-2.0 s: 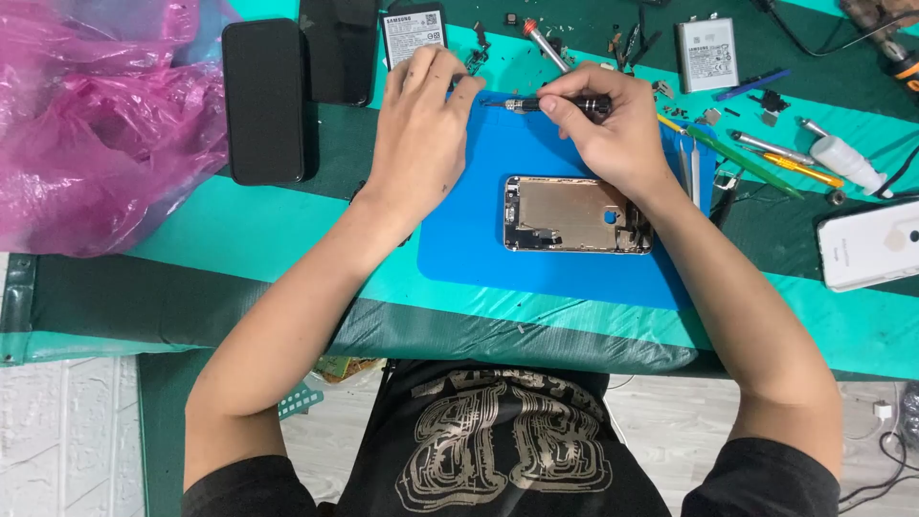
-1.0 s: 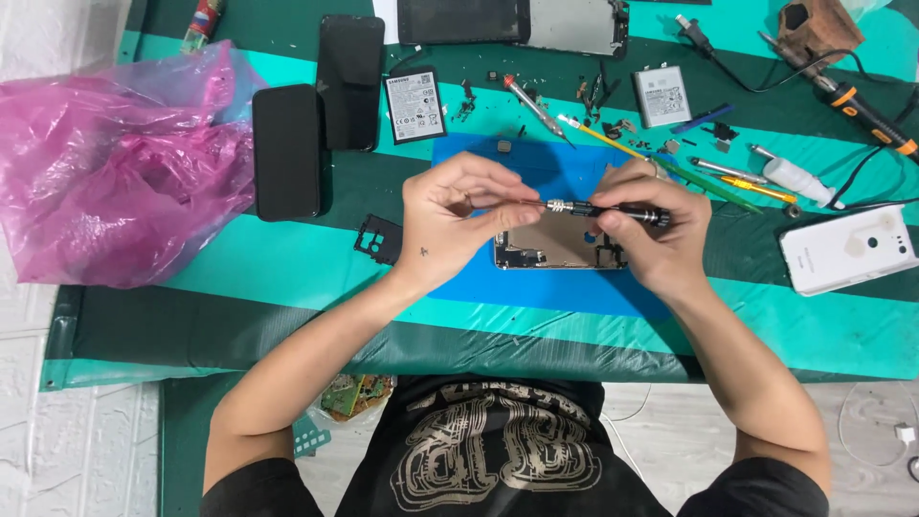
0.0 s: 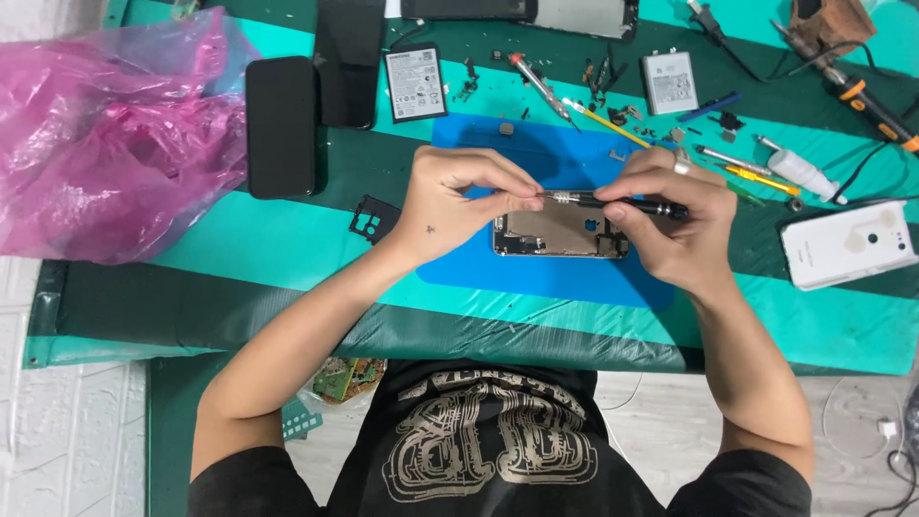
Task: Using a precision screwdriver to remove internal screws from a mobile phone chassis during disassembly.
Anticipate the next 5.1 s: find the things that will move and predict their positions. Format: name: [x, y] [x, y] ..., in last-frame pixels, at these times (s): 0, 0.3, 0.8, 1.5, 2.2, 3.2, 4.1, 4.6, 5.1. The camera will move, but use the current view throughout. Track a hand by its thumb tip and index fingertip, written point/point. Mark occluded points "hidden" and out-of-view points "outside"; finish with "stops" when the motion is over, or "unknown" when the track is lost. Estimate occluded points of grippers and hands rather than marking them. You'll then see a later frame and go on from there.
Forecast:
black and silver precision screwdriver: [603, 201] [600, 197] [595, 198] [591, 191] [644, 163] [658, 199] [610, 223] [595, 212] [594, 211]
gold phone chassis: [560, 227] [560, 227] [560, 227] [560, 227] [564, 218] [554, 195] [565, 204] stops
left hand: [542, 204]/[536, 197] [543, 204]/[537, 190] [536, 208]/[529, 191] [539, 215]/[537, 176] [542, 249]/[552, 192] [557, 246]/[560, 172] [518, 207]/[533, 206] [525, 215]/[532, 201] [526, 217]/[533, 203]
right hand: [602, 199]/[599, 193] [596, 199]/[593, 185] [592, 200]/[585, 191] [594, 191]/[582, 184] [626, 169]/[649, 164] [632, 189]/[641, 192] [601, 226]/[611, 214] [591, 219]/[603, 195] [588, 220]/[601, 200]

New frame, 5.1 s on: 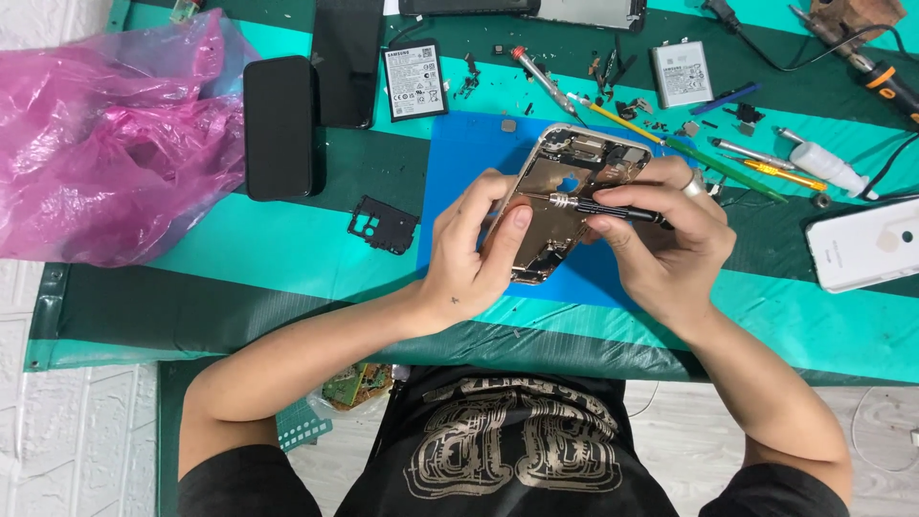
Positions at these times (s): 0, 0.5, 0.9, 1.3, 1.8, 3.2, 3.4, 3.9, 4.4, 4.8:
black and silver precision screwdriver: [597, 208] [593, 209] [593, 208] [591, 206] [590, 206] [586, 220] [583, 224] [583, 227] stops
gold phone chassis: [559, 203] [559, 204] [559, 206] [559, 207] [557, 207] [555, 224] [555, 223] [557, 227] stops
left hand: [523, 215]/[531, 200] [523, 215]/[531, 201] [522, 216]/[526, 207] [523, 217]/[525, 212] [524, 217]/[521, 216] [526, 237]/[528, 237] [526, 235]/[527, 236] [529, 241]/[528, 242] stops
right hand: [591, 218]/[605, 197] [588, 218]/[600, 198] [586, 217]/[596, 197] [584, 215]/[596, 195] [582, 216]/[595, 196] [563, 237]/[594, 202] [578, 226]/[592, 213] [579, 231]/[590, 217] [568, 238]/[595, 212] [570, 235]/[596, 212]

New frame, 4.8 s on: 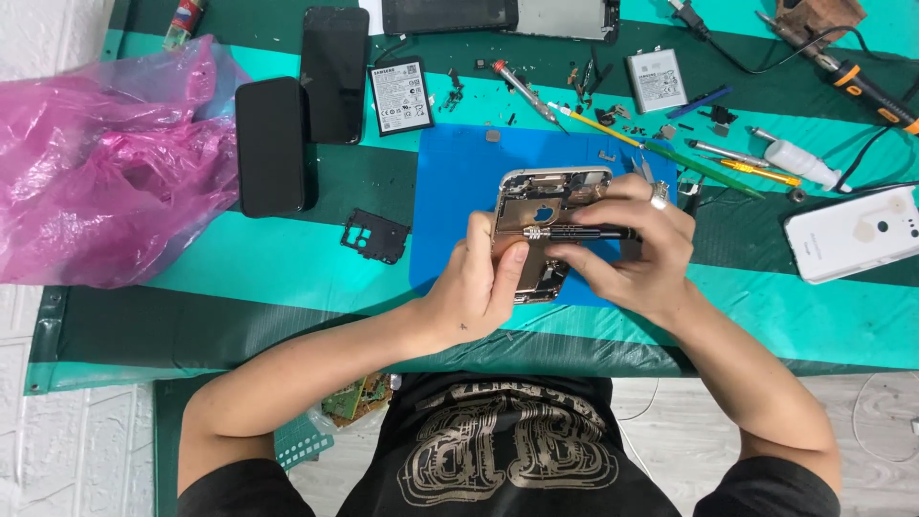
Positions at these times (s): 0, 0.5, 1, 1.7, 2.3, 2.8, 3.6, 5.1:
right hand: [553, 239]/[576, 216] [562, 233]/[575, 226] [558, 241]/[575, 224] [554, 230]/[569, 224] [557, 237]/[572, 223] [559, 240]/[575, 222] [565, 239]/[574, 235] [561, 239]/[574, 226]

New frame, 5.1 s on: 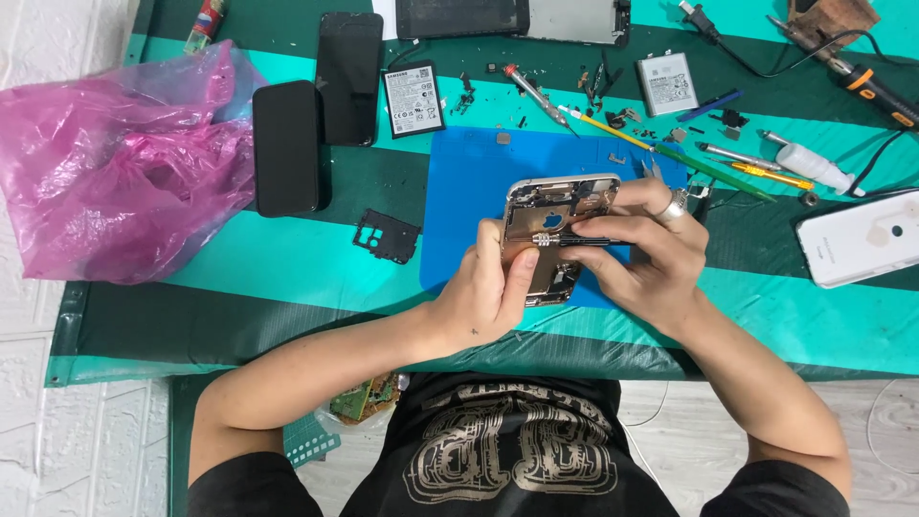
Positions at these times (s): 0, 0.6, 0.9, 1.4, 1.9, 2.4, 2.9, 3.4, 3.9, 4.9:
black and silver precision screwdriver: [576, 240] [578, 240] [579, 235] [580, 238] [576, 235] [579, 233] [616, 165] [581, 189] [583, 184] [587, 182]
left hand: [523, 251]/[521, 254] [524, 254]/[520, 256] [526, 250]/[523, 253] [526, 252]/[524, 253] [526, 250]/[525, 249] [526, 247]/[527, 246] [539, 233]/[548, 220] [522, 206]/[514, 174] [506, 175]/[505, 179] [467, 125]/[482, 125]
right hand: [571, 239]/[584, 226] [572, 242]/[583, 228] [571, 237]/[585, 225] [573, 241]/[586, 224] [571, 239]/[586, 225] [573, 235]/[589, 223] [600, 168]/[621, 154] [565, 201]/[575, 185] [566, 194]/[580, 177] [573, 193]/[585, 173]

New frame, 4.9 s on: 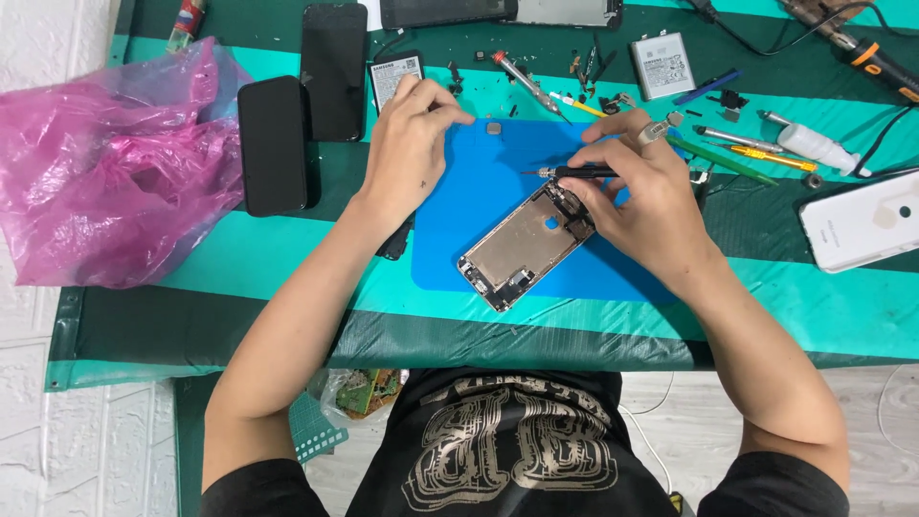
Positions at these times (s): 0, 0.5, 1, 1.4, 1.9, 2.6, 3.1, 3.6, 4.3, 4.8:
black and silver precision screwdriver: [577, 172] [576, 173] [575, 174] [575, 176] [575, 176] [616, 161] [655, 216] [615, 226] [585, 213] [577, 225]
gold phone chassis: [528, 246] [528, 246] [528, 246] [528, 246] [528, 246] [523, 239] [546, 228] [537, 220] [532, 234] [535, 236]
left hand: [456, 116]/[471, 116] [444, 115]/[468, 119] [451, 117]/[481, 115] [449, 120]/[474, 121] [447, 117]/[469, 117] [541, 281]/[528, 163] [553, 286]/[536, 159] [518, 208]/[513, 163] [503, 207]/[501, 187] [500, 212]/[495, 191]
right hand: [563, 184]/[574, 163] [562, 183]/[572, 165] [561, 186]/[572, 165] [560, 187]/[571, 166] [563, 185]/[572, 164] [606, 163]/[624, 157] [624, 220]/[661, 204] [578, 218]/[608, 216] [568, 232]/[602, 212] [562, 231]/[579, 213]

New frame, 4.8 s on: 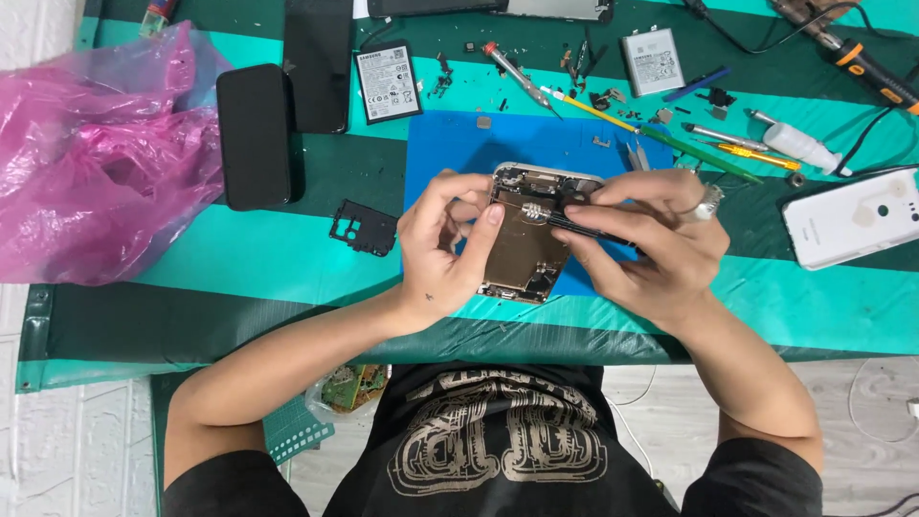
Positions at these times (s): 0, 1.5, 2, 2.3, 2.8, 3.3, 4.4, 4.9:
black and silver precision screwdriver: [572, 224] [581, 228] [580, 227] [580, 233] [579, 238] [582, 240] [615, 220] [644, 161]
gold phone chassis: [530, 234] [528, 248] [529, 249] [527, 246] [531, 251] [530, 254] [519, 257] [520, 281]
left hand: [493, 209]/[489, 188] [496, 217]/[496, 198] [496, 218]/[495, 202] [493, 212]/[491, 192] [497, 224]/[494, 206] [497, 228]/[496, 210] [502, 204]/[506, 166] [507, 222]/[517, 186]
right hand: [556, 229]/[574, 211] [562, 226]/[584, 216] [556, 230]/[582, 214] [558, 231]/[583, 220] [556, 242]/[581, 227] [561, 242]/[583, 229] [593, 222]/[613, 207] [627, 160]/[648, 159]

